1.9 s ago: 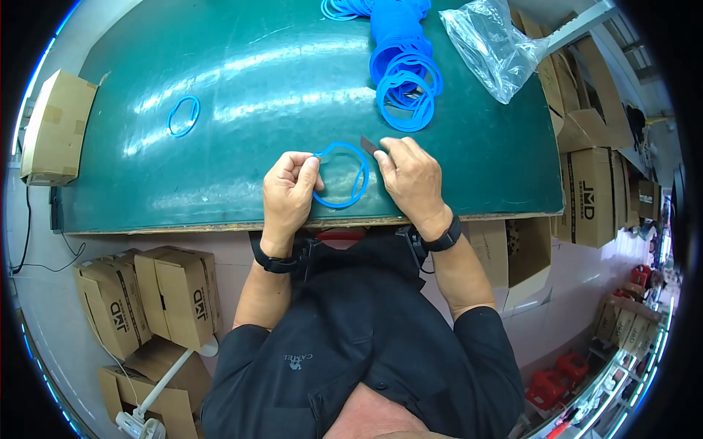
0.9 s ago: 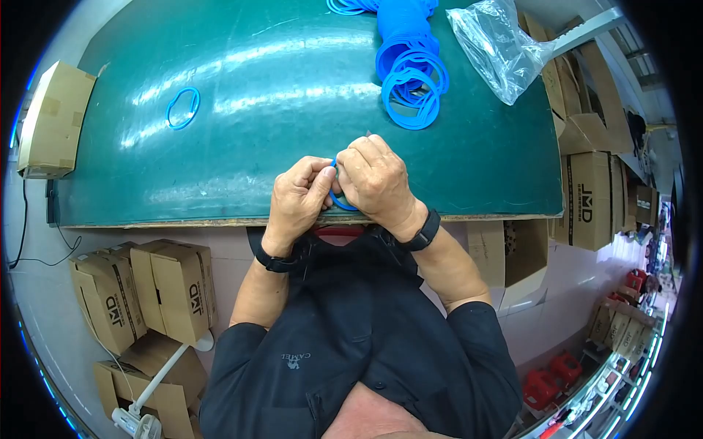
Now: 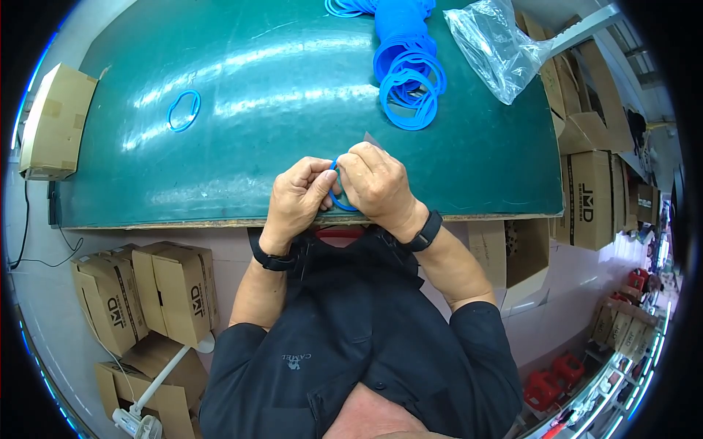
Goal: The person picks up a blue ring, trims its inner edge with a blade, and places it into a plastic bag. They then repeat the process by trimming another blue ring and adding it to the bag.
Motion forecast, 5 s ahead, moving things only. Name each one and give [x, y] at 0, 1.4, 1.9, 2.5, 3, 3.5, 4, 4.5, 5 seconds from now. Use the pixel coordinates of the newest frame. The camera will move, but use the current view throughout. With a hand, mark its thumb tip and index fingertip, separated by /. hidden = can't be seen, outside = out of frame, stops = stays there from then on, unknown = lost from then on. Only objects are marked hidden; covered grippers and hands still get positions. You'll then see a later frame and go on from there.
blue rubber ring: [353, 181] [315, 160] [298, 151] [302, 151] [284, 140] [186, 114] stops
clear plastic bag: [494, 48] [494, 48] [494, 48] [508, 39] [508, 50] [504, 49] [508, 58] [513, 61] [507, 66]
left hand: [332, 172]/[335, 170] [281, 149]/[289, 154] [262, 150]/[270, 155] [267, 150]/[275, 155] [253, 136]/[259, 142] [169, 112]/[161, 111] [189, 123]/[175, 115] [192, 132]/[181, 122] [332, 184]/[327, 157]
right hand: [346, 167]/[347, 165] [437, 175]/[442, 174] [526, 60]/[526, 62] [487, 73]/[498, 64] [504, 81]/[507, 71] [508, 90]/[506, 86] [506, 86]/[508, 83] [522, 85]/[515, 91] [421, 129]/[427, 120]

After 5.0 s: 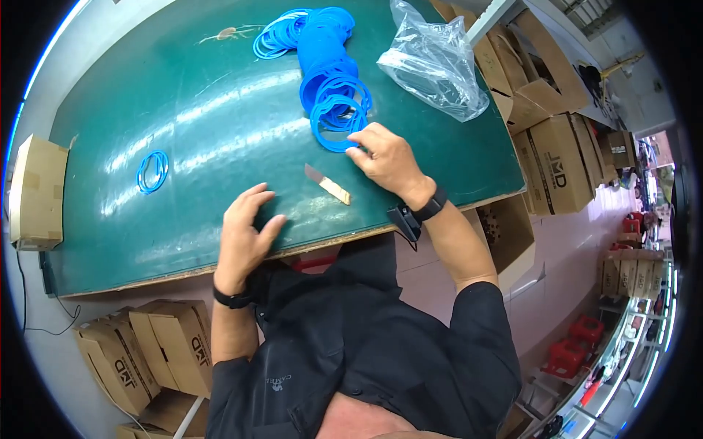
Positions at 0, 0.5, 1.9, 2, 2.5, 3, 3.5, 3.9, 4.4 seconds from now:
small knife with pale handle: [327, 184] [327, 184] [327, 184] [327, 184] [327, 183] [334, 160] [292, 182] [284, 188] [282, 190]
blue rubber ring: [337, 125] [341, 119] [295, 190] [298, 194] [281, 190] [289, 193] [306, 201] [301, 202] [300, 204]
left hand: [280, 219]/[271, 196] [298, 222]/[289, 202] [263, 196]/[254, 183] [271, 203]/[266, 193] [254, 202]/[255, 201] [261, 198]/[261, 195] [282, 194]/[286, 194] [275, 193]/[282, 194] [271, 195]/[279, 195]
right hand: [351, 149]/[355, 139] [358, 122]/[373, 124] [312, 186]/[321, 180] [314, 186]/[320, 179] [335, 189]/[337, 182] [332, 173]/[331, 166] [297, 183]/[296, 180] [290, 193]/[291, 191] [289, 198]/[291, 197]

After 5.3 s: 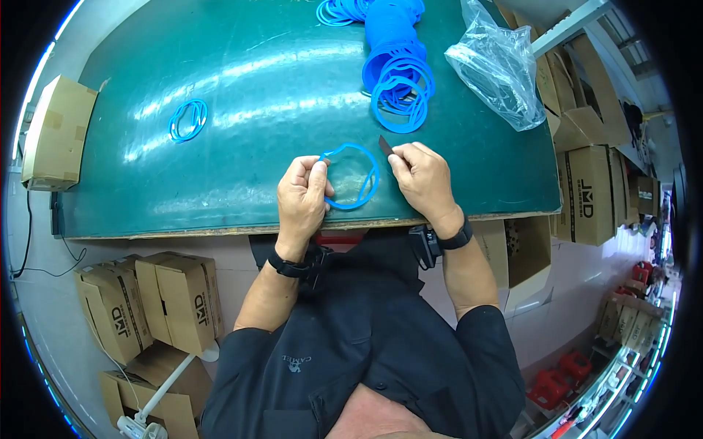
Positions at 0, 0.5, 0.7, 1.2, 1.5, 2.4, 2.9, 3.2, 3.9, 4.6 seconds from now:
small knife with pale handle: [391, 154] [403, 164] stops
blue rubber ring: [349, 177] [355, 181] [353, 180] [353, 183] [347, 195] [304, 165] [298, 166] [303, 164] [184, 124] [189, 121]
thin translucent trimming strip: hidden hidden hidden hidden hidden [421, 165] [515, 98] hidden hidden hidden
left hand: [322, 163]/[327, 165] [331, 171]/[334, 170] [333, 171]/[336, 169] [334, 174]/[338, 172] [332, 171]/[338, 178] [273, 157]/[282, 162] [263, 162]/[270, 166] [266, 160]/[272, 163] [168, 123]/[171, 128] [195, 135]/[191, 122]
right hand: [394, 158]/[395, 149] [345, 164]/[343, 159] [345, 164]/[344, 161] [347, 165]/[348, 163] [348, 180]/[349, 176] [463, 164]/[462, 164] [520, 91]/[522, 90] [494, 106]/[504, 95] [466, 131]/[469, 120] [419, 135]/[421, 123]

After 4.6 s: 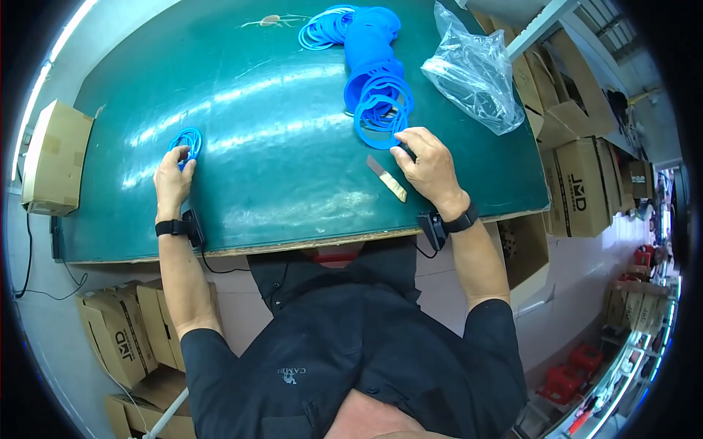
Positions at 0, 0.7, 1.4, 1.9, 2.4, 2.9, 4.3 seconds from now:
blue rubber ring: [185, 148] [179, 158] stops
blue rubber ring: hidden hidden hidden hidden [382, 123] [380, 123] [319, 188]
left hand: [191, 161]/[187, 149] [184, 176]/[179, 167] [183, 174]/[178, 170] [182, 173]/[180, 172] [227, 183]/[221, 168] [297, 205]/[292, 192] [301, 191]/[308, 192]
right hand: [399, 149]/[401, 138] [395, 154]/[398, 143] [396, 155]/[398, 146] [398, 153]/[401, 145] [410, 129]/[421, 128] [397, 122]/[412, 129] [399, 176]/[404, 168]

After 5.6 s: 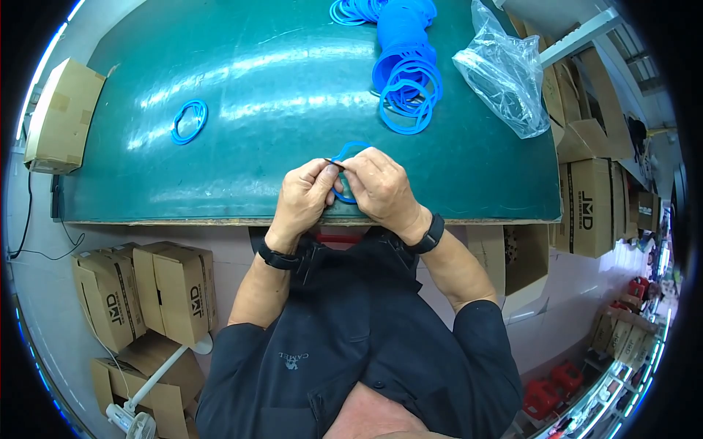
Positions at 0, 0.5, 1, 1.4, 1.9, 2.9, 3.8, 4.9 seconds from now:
small knife with pale handle: [342, 166] [349, 163] [354, 166] [392, 149] [399, 164] stops
blue rubber ring: [354, 172] [356, 173] [354, 174] [354, 172] [360, 179] [360, 183] [354, 193] [188, 128]
left hand: [335, 166]/[344, 170] [336, 167]/[346, 168] [332, 165]/[344, 167] [330, 165]/[341, 167] [336, 174]/[348, 171] [338, 177]/[348, 169] [339, 170]/[345, 183] [169, 129]/[176, 131]
right hand: [352, 169]/[349, 163] [357, 168]/[355, 162] [360, 172]/[358, 165] [393, 164]/[395, 152] [349, 170]/[347, 164] [354, 167]/[354, 163] [359, 179]/[358, 176] [467, 164]/[465, 158]

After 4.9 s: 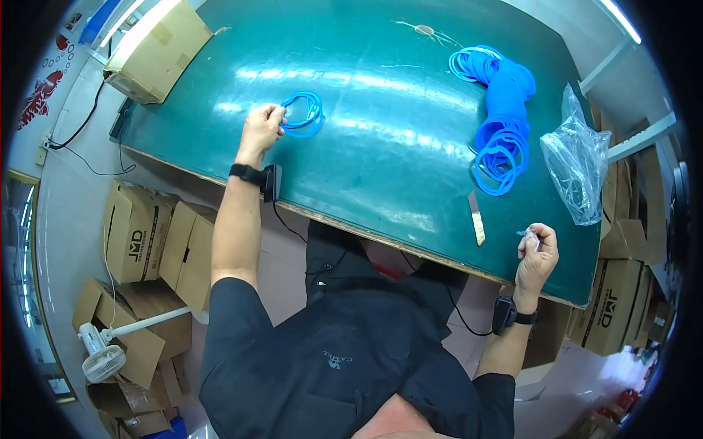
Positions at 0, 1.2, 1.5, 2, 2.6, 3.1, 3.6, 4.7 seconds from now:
clear plastic bag: [576, 157] [576, 157] [582, 153] [582, 165] [583, 171] stops
left hand: [282, 109]/[287, 113] [341, 177]/[337, 163] [339, 176]/[335, 163] [336, 176]/[333, 164] [338, 175]/[335, 162] [339, 177]/[336, 165] [351, 177]/[348, 163] [406, 205]/[405, 190]
right hand: [531, 234]/[532, 228] [584, 195]/[587, 189] [575, 188]/[576, 186] [578, 201]/[578, 198] [575, 206]/[576, 199] [575, 210]/[576, 206] [527, 209]/[531, 202] [513, 174]/[523, 177]

